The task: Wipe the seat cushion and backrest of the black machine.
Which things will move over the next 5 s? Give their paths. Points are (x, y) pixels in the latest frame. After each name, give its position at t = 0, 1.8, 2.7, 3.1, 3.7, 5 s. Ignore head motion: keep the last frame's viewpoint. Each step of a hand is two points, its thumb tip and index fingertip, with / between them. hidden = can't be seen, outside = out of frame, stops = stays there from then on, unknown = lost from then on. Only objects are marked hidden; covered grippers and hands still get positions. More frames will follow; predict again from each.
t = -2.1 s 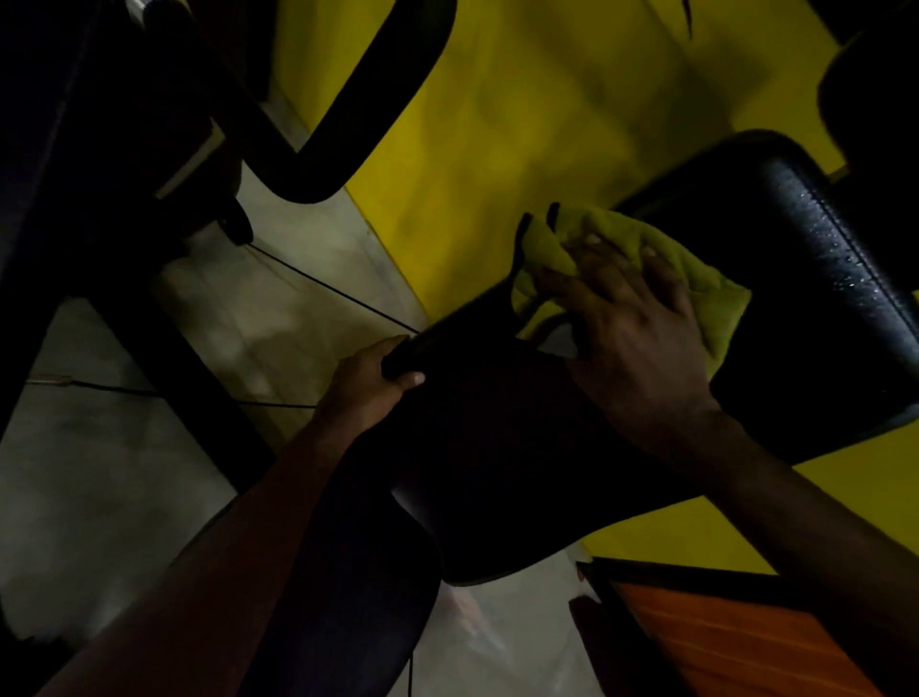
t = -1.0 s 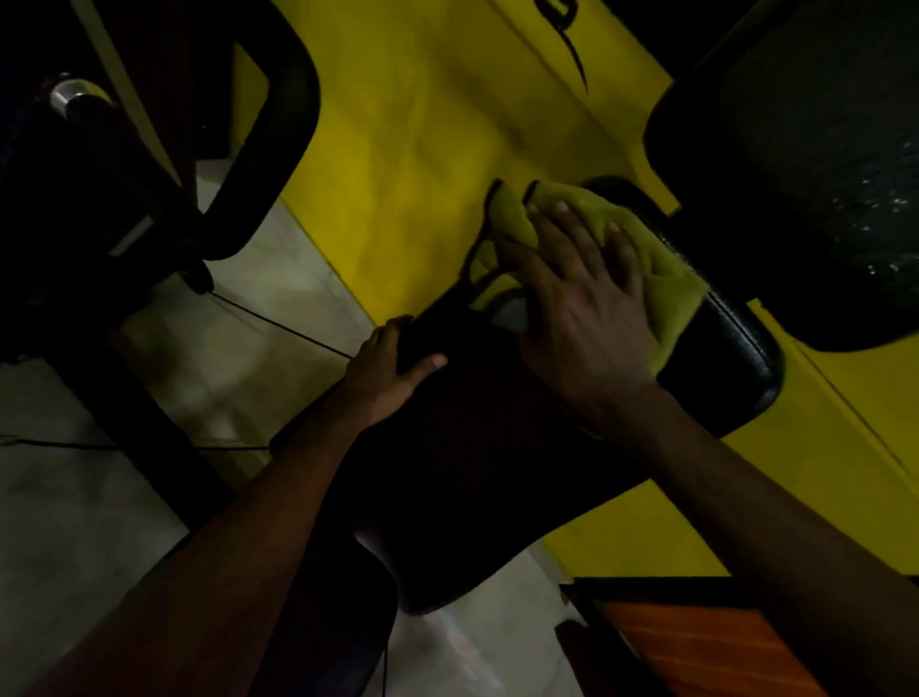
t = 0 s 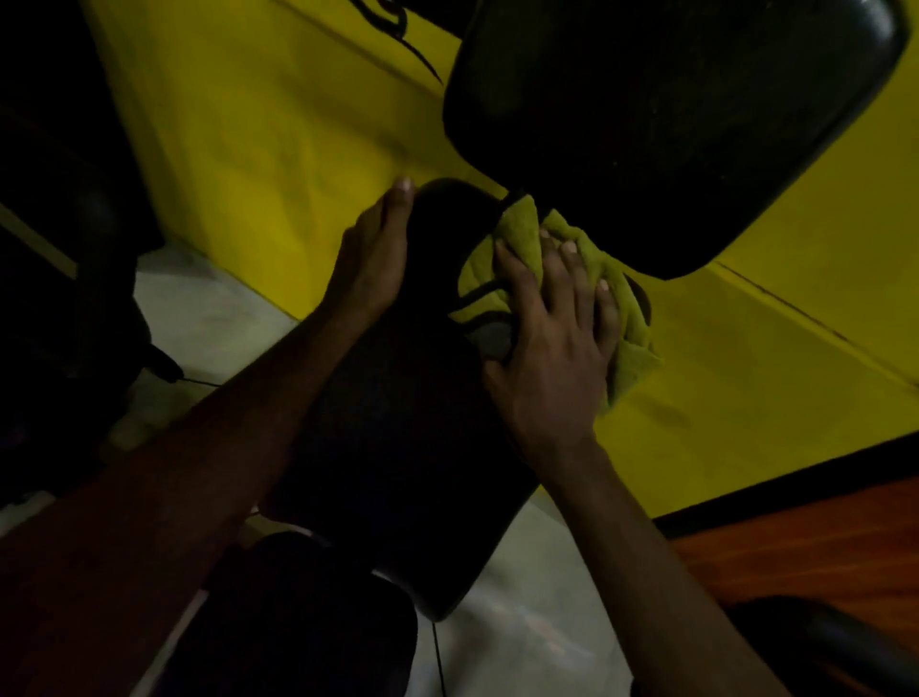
yellow and grey towel: (557, 295) (522, 508) (584, 445) (525, 542) (507, 546) (746, 276)
left hand: (394, 189)/(402, 198) (390, 202)/(360, 179) (592, 373)/(625, 329) (589, 382)/(627, 337) (552, 408)/(598, 396) (566, 194)/(608, 94)
right hand: (498, 348)/(515, 247) (513, 506)/(539, 490) (546, 451)/(598, 432) (516, 546)/(532, 527) (485, 545)/(518, 523) (713, 292)/(771, 260)

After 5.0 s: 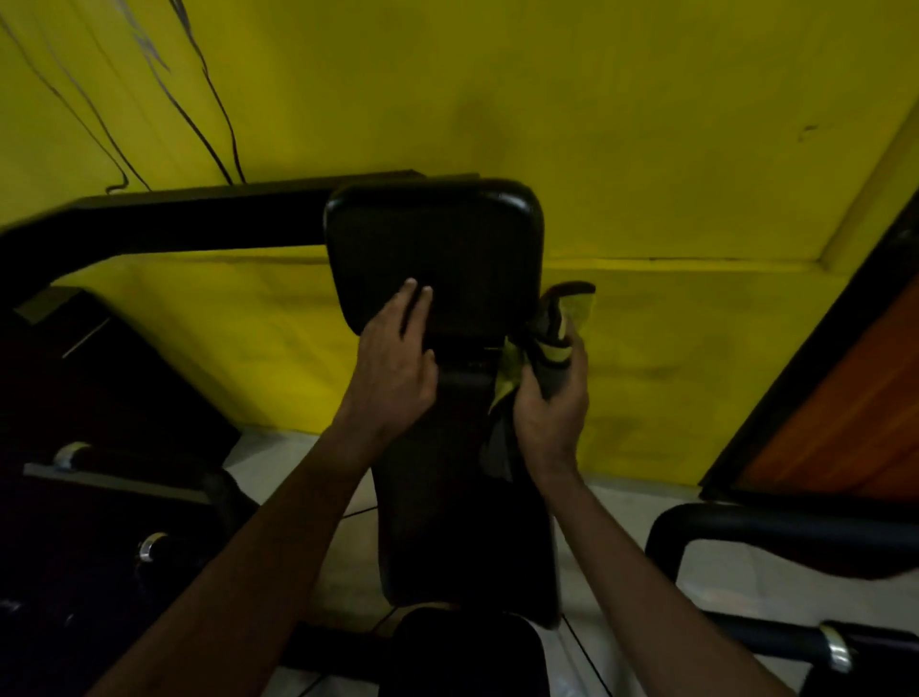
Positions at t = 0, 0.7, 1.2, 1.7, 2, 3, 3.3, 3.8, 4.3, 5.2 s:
yellow and grey towel: (543, 345) (514, 220) (468, 219) (434, 249) (428, 275) (412, 190) (420, 192) (499, 202) (533, 291) (521, 309)
left hand: (428, 353)/(421, 293) (349, 285)/(350, 218) (372, 355)/(334, 297) (399, 375)/(373, 361) (395, 390)/(371, 359) (398, 376)/(374, 357) (385, 341)/(334, 305) (359, 226)/(338, 190) (362, 225)/(341, 189) (354, 256)/(318, 228)
right hand: (525, 368)/(556, 325) (472, 291)/(452, 198) (424, 293)/(382, 219) (412, 322)/(357, 273) (426, 340)/(373, 311) (400, 258)/(364, 183) (387, 252)/(367, 178) (473, 252)/(485, 171) (509, 307)/(552, 266) (497, 358)/(530, 280)

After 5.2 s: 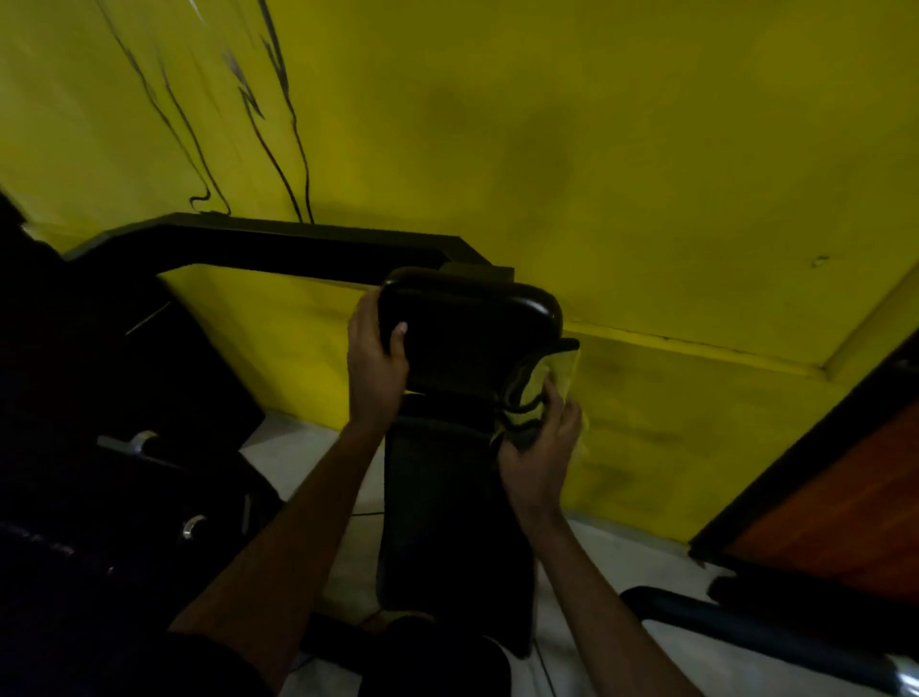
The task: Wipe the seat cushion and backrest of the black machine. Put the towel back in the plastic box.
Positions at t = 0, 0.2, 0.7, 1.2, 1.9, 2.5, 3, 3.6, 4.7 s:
yellow and grey towel: (534, 395) (507, 316) (431, 284) (410, 330) (491, 393) (499, 423) (411, 453) (89, 681) hidden
left hand: (402, 328)/(375, 298) (411, 398)/(395, 370) (414, 443)/(420, 413) (422, 479)/(418, 443) (410, 492)/(404, 434) (362, 477)/(365, 437) (174, 551)/(175, 487) outside unknown
right hand: (507, 433)/(546, 373) (487, 376)/(486, 295) (396, 328)/(380, 284) (378, 391)/(381, 372) (480, 440)/(444, 407) (468, 458)/(456, 412) (371, 430)/(371, 402) outside unknown

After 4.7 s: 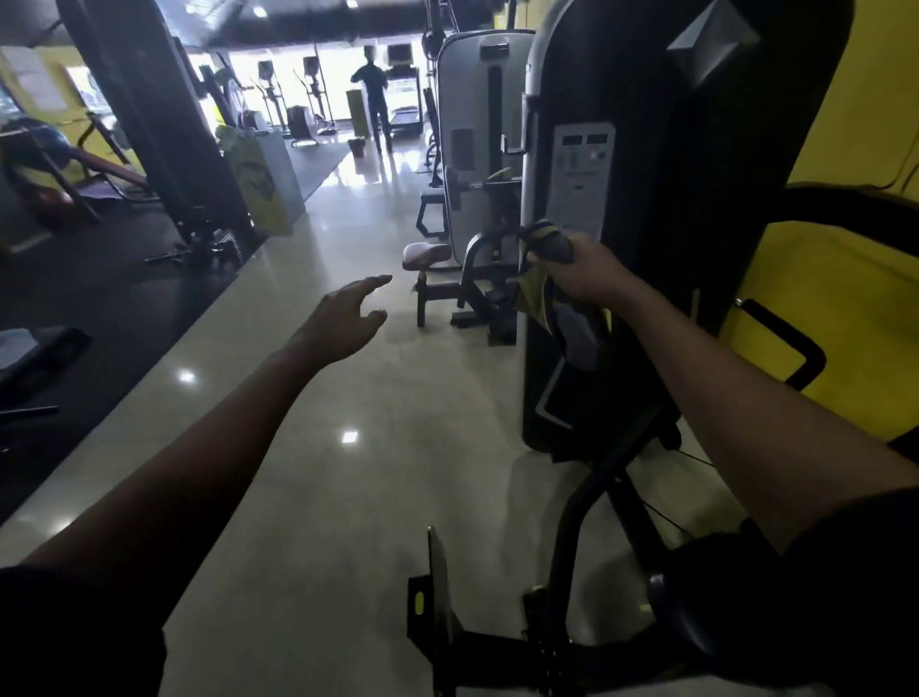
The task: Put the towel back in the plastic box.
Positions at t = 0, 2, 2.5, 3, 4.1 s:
yellow and grey towel: (560, 299) (387, 149) hidden hidden outside
left hand: (375, 310)/(383, 270) (297, 147)/(304, 132) (217, 142)/(217, 130) (77, 168)/(65, 158) outside
right hand: (525, 257)/(530, 259) (369, 134)/(377, 133) unknown

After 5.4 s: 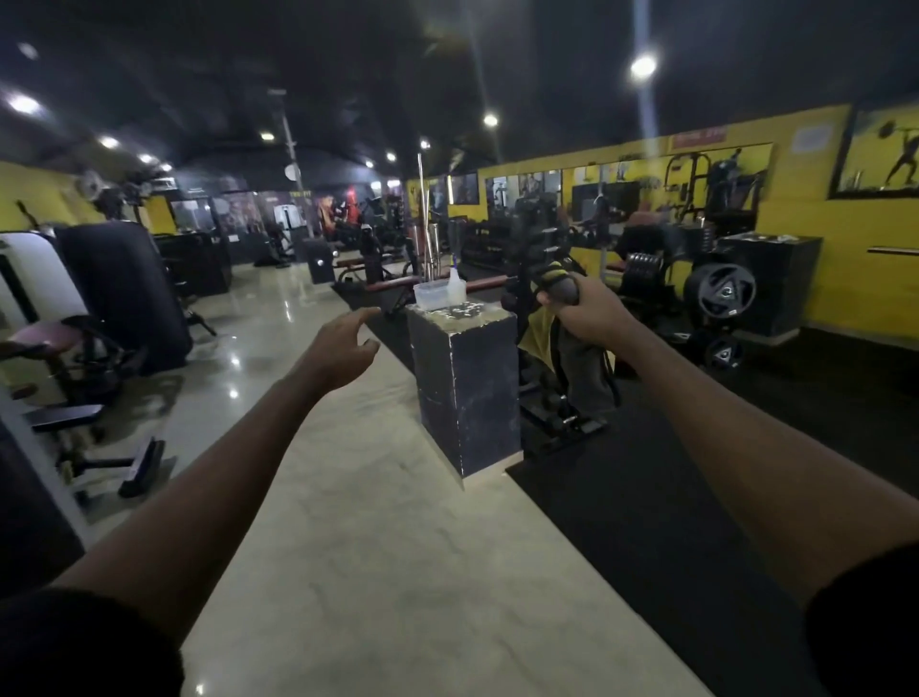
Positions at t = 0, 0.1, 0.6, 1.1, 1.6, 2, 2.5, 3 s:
yellow and grey towel: (567, 342) (536, 320) (476, 276) (434, 259) (426, 243) (424, 240) (431, 254) (437, 287)
left hand: (374, 343)/(376, 310) (377, 334)/(378, 304) (376, 284)/(377, 267) (369, 263)/(369, 250) (379, 254)/(380, 244) (385, 249)/(386, 240) (397, 253)/(399, 246) (413, 272)/(416, 267)
right hand: (535, 296)/(543, 297) (512, 285)/(520, 287) (462, 253)/(467, 254) (424, 243)/(429, 243) (423, 233)/(428, 231) (421, 233)/(426, 230) (426, 244)/(430, 241) (434, 281)/(439, 278)

